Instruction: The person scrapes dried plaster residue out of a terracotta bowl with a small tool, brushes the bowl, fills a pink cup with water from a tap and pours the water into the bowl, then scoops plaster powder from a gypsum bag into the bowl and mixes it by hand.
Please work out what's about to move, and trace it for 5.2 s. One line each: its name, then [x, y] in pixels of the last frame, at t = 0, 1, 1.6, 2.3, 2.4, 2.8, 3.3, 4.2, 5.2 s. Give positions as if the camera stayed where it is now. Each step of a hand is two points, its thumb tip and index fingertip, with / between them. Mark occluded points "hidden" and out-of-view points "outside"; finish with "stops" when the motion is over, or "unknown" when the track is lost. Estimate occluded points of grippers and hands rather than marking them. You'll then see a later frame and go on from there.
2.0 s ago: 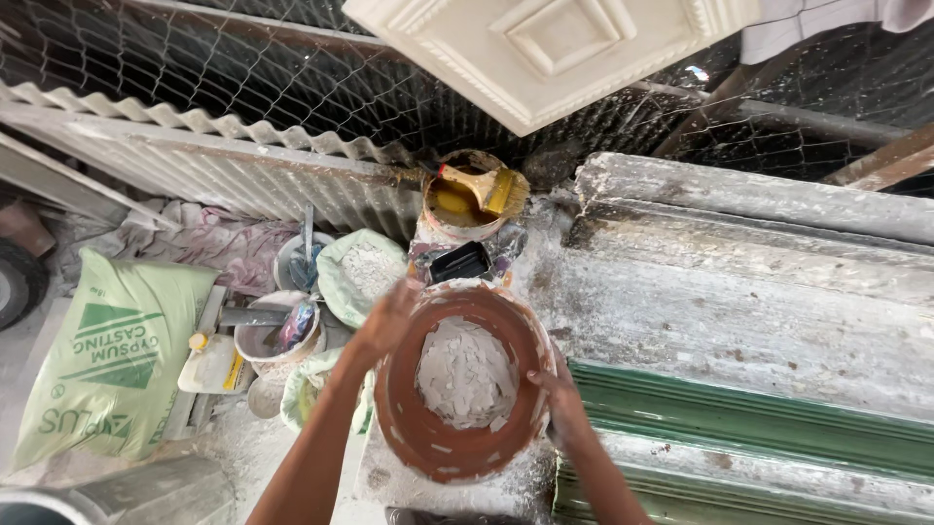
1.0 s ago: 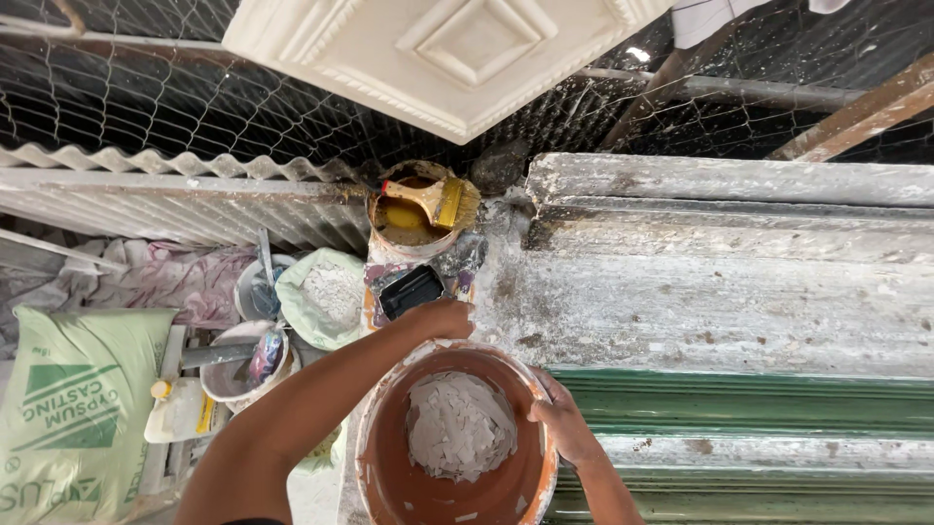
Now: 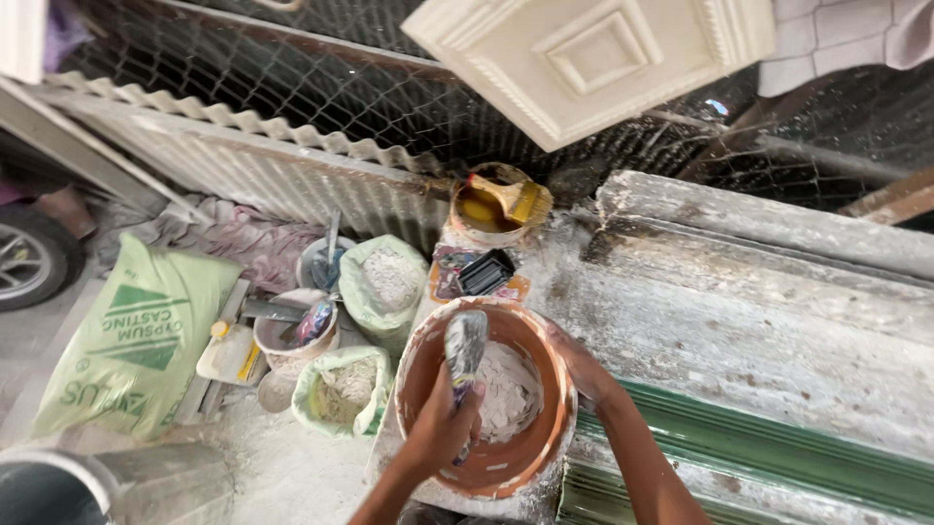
terracotta bowl: [486, 398] [473, 392] [463, 406] [443, 410] [446, 406] [445, 402] [441, 398] [433, 389] [421, 368]
small metal scraper: [464, 365] [488, 385] [486, 393] hidden hidden hidden hidden hidden [335, 379]
left hand: [476, 391]/[467, 360] [490, 384]/[494, 352] [494, 404]/[496, 393] [472, 420]/[461, 416] [471, 409]/[466, 402] [451, 399]/[451, 402] [438, 391]/[437, 395] [395, 377]/[399, 373] [324, 390]/[326, 380]
right hand: [552, 333]/[537, 324] [526, 304]/[506, 309] [497, 341]/[482, 314] [446, 353]/[420, 329] [447, 343]/[423, 321] [451, 341]/[429, 315] [444, 337]/[424, 312] [435, 327]/[419, 302] [398, 300]/[393, 289]

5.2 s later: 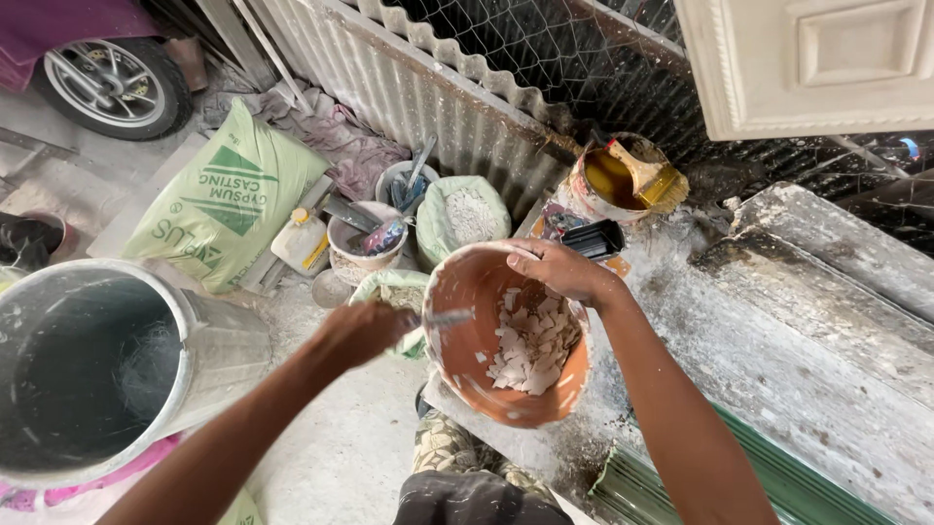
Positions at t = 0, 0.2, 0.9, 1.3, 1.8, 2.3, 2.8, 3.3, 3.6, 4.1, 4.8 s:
terracotta bowl: [506, 334] [511, 334] [520, 332] [514, 337] [498, 342] [499, 347] [536, 371] [566, 369] [553, 368] [508, 357] [503, 378]
small metal scraper: [435, 319] [434, 306] [487, 376] [480, 375] [529, 360] hidden hidden hidden [545, 339] [509, 333] [522, 348]
left hand: [409, 321]/[411, 312] [422, 308]/[430, 296] [455, 398]/[462, 371] [460, 401]/[461, 390] [524, 380]/[516, 361] [522, 370]/[511, 360] [553, 378]/[550, 370] [545, 336]/[546, 338] [534, 364]/[531, 363] [512, 336]/[507, 337] [526, 349]/[527, 357]
right hand: [509, 262]/[500, 248] [511, 257]/[503, 245] [580, 276]/[576, 266] [571, 284]/[572, 272] [543, 290]/[543, 273] [524, 284]/[519, 268] [544, 310]/[523, 291] [571, 305]/[543, 287] [558, 305]/[535, 283] [529, 283]/[514, 264] [493, 315]/[471, 302]

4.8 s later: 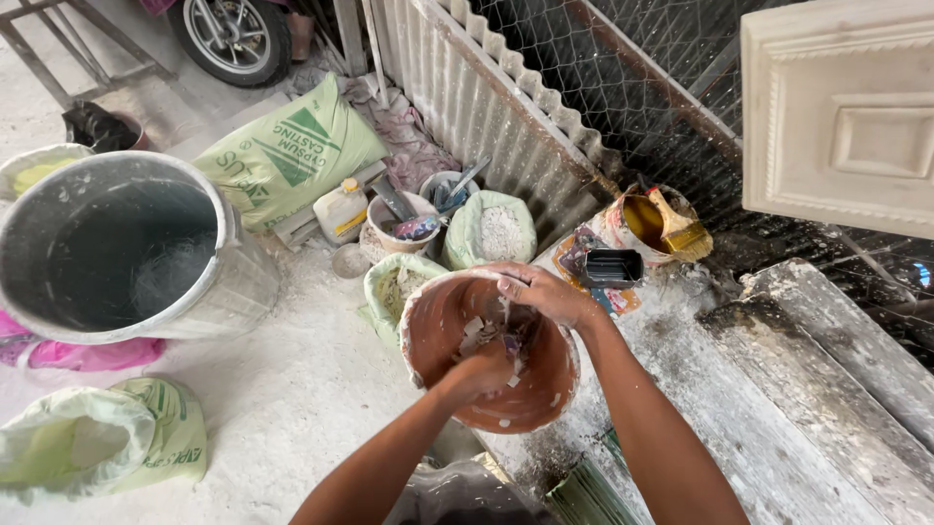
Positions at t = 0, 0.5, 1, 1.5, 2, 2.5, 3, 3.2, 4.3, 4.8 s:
terracotta bowl: [489, 349] [490, 347] [493, 347] [467, 346] [464, 375] [474, 364] [473, 361] [470, 365] [463, 361] [472, 359]
small metal scraper: [512, 343] [510, 320] [506, 333] [503, 349] [499, 365] [442, 378] [463, 340] [479, 327] [490, 340] [485, 324]
left hand: [516, 344]/[514, 353] [520, 340]/[523, 352] [524, 332]/[526, 345] [507, 390]/[497, 398] [512, 373]/[510, 373] [495, 386]/[490, 383] [463, 356]/[463, 361] [469, 346]/[466, 352] [497, 366]/[493, 373] [476, 346]/[479, 353]
right hand: [498, 286]/[481, 274] [497, 282]/[479, 270] [494, 284]/[474, 273] [477, 289]/[450, 271] [466, 319]/[434, 297] [482, 308]/[450, 280] [474, 305]/[452, 278] [462, 304]/[442, 280] [463, 284]/[456, 272] [482, 280]/[471, 275]

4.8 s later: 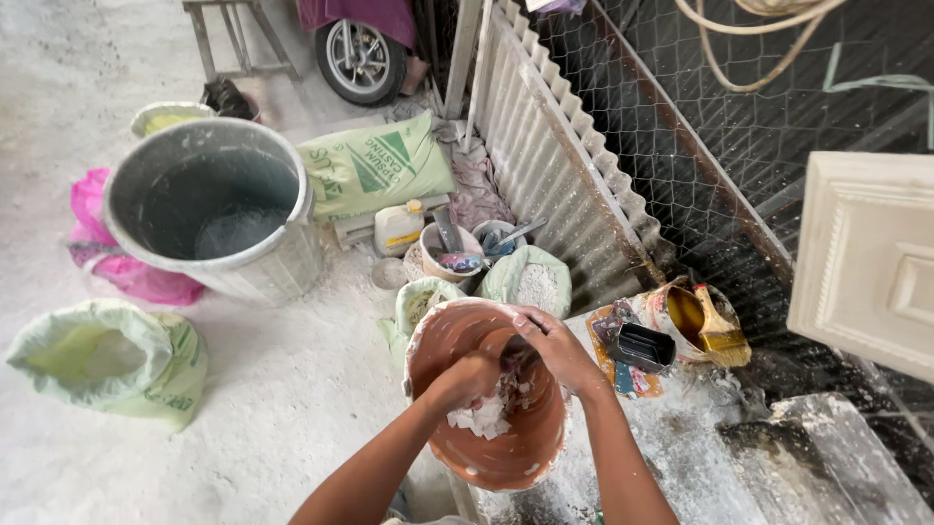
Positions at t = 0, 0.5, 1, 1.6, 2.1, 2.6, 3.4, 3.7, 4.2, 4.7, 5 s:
terracotta bowl: [487, 394] [512, 396] [516, 402] [514, 404] [508, 408] [485, 390] [481, 385] [484, 389] [507, 381] stops
small metal scraper: [506, 367] [508, 365] [529, 383] [539, 399] [519, 380] [527, 397] [496, 360] [483, 345] [454, 346] [522, 381] [513, 363]
left hand: [492, 386]/[493, 394] [504, 363]/[513, 379] [531, 382]/[540, 391] [539, 389]/[544, 402] [534, 386]/[540, 392] [525, 415]/[515, 414] [462, 379]/[463, 382] [469, 361]/[469, 354] [435, 379]/[440, 353] [517, 397]/[513, 384] [506, 397]/[499, 394]
right hand: [519, 321]/[510, 315] [562, 326]/[546, 321] [570, 336]/[555, 330] [568, 339]/[551, 333] [549, 343]/[528, 333] [491, 336]/[480, 323] [492, 317]/[485, 308] [499, 314]/[491, 305] [544, 309]/[530, 304] [560, 313]/[550, 307] [552, 315]/[538, 309]

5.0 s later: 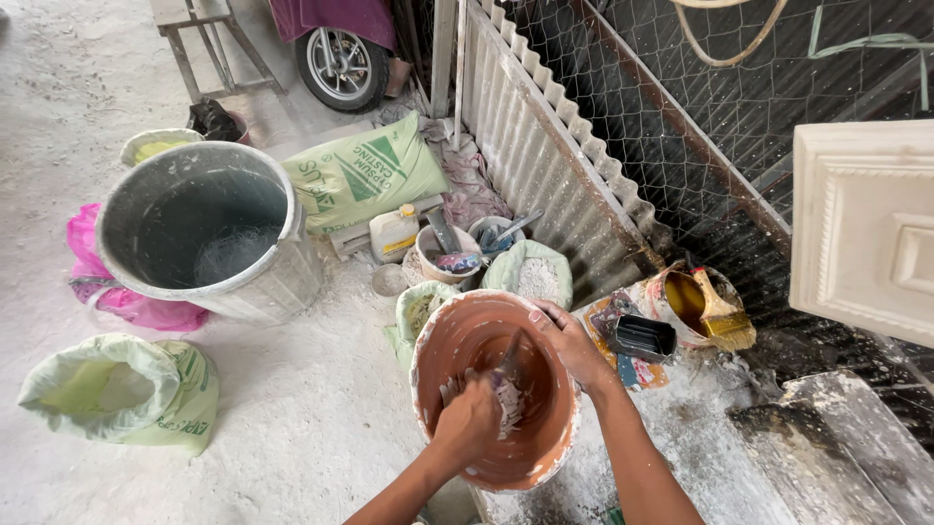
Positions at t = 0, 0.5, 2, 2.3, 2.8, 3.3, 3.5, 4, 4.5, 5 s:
terracotta bowl: [495, 389] [489, 388] [675, 427] [641, 417] [434, 356] [424, 301] [429, 294] [439, 260] [462, 251] [495, 253]
small metal scraper: [505, 365] [518, 404] [559, 352] [566, 351] [577, 350] stops
left hand: [497, 401]/[490, 398] [489, 423]/[499, 399] [555, 361]/[557, 375] [552, 372]/[558, 362] [350, 379]/[381, 359] [345, 325]/[364, 318] [353, 317]/[367, 314] [380, 260]/[380, 257] [416, 236]/[417, 225] [440, 226]/[427, 219]
right hand: [535, 314]/[522, 308] [520, 308]/[509, 305] [762, 477]/[749, 455] [718, 443]/[696, 437] [539, 328]/[516, 315] [494, 272]/[476, 265] [495, 271]/[474, 267] [487, 263]/[471, 256] [513, 272]/[498, 259] [543, 275]/[525, 262]

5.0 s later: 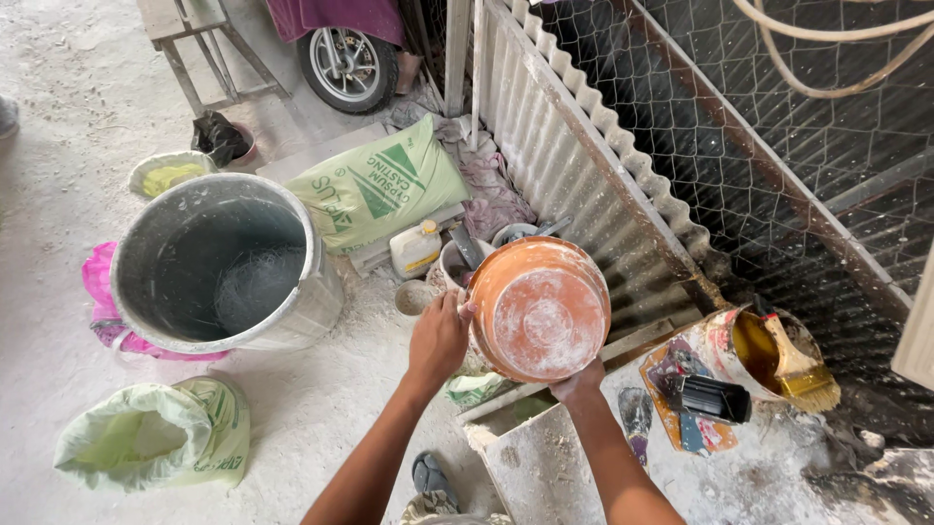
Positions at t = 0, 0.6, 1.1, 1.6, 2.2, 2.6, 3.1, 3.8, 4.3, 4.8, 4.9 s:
terracotta bowl: [537, 311] [511, 306] [532, 348] [716, 392] outside outside outside outside outside [647, 515] [617, 493]
small metal scraper: [635, 423] [635, 423] [635, 423] [635, 423] [659, 429] [692, 428] [704, 469] [704, 469] [704, 469] hidden hidden
yellow paintbrush with wooden handle: [794, 362] [794, 362] [794, 362] [794, 362] [794, 362] [794, 362] [790, 367] [797, 350] [799, 332] [666, 388] [625, 465]
left hand: [476, 295]/[460, 282] [519, 338]/[505, 292] [437, 331]/[475, 324] [594, 416]/[588, 403] [666, 461]/[640, 451] [686, 417]/[660, 410] [819, 369]/[799, 366] [825, 361]/[797, 351] [812, 330]/[813, 312] [676, 378]/[681, 361] [655, 480]/[660, 445]
right hand: [590, 327]/[567, 309] [563, 326]/[543, 302] [589, 361]/[582, 355] [781, 475]/[786, 446] outside outside outside outside outside outside outside

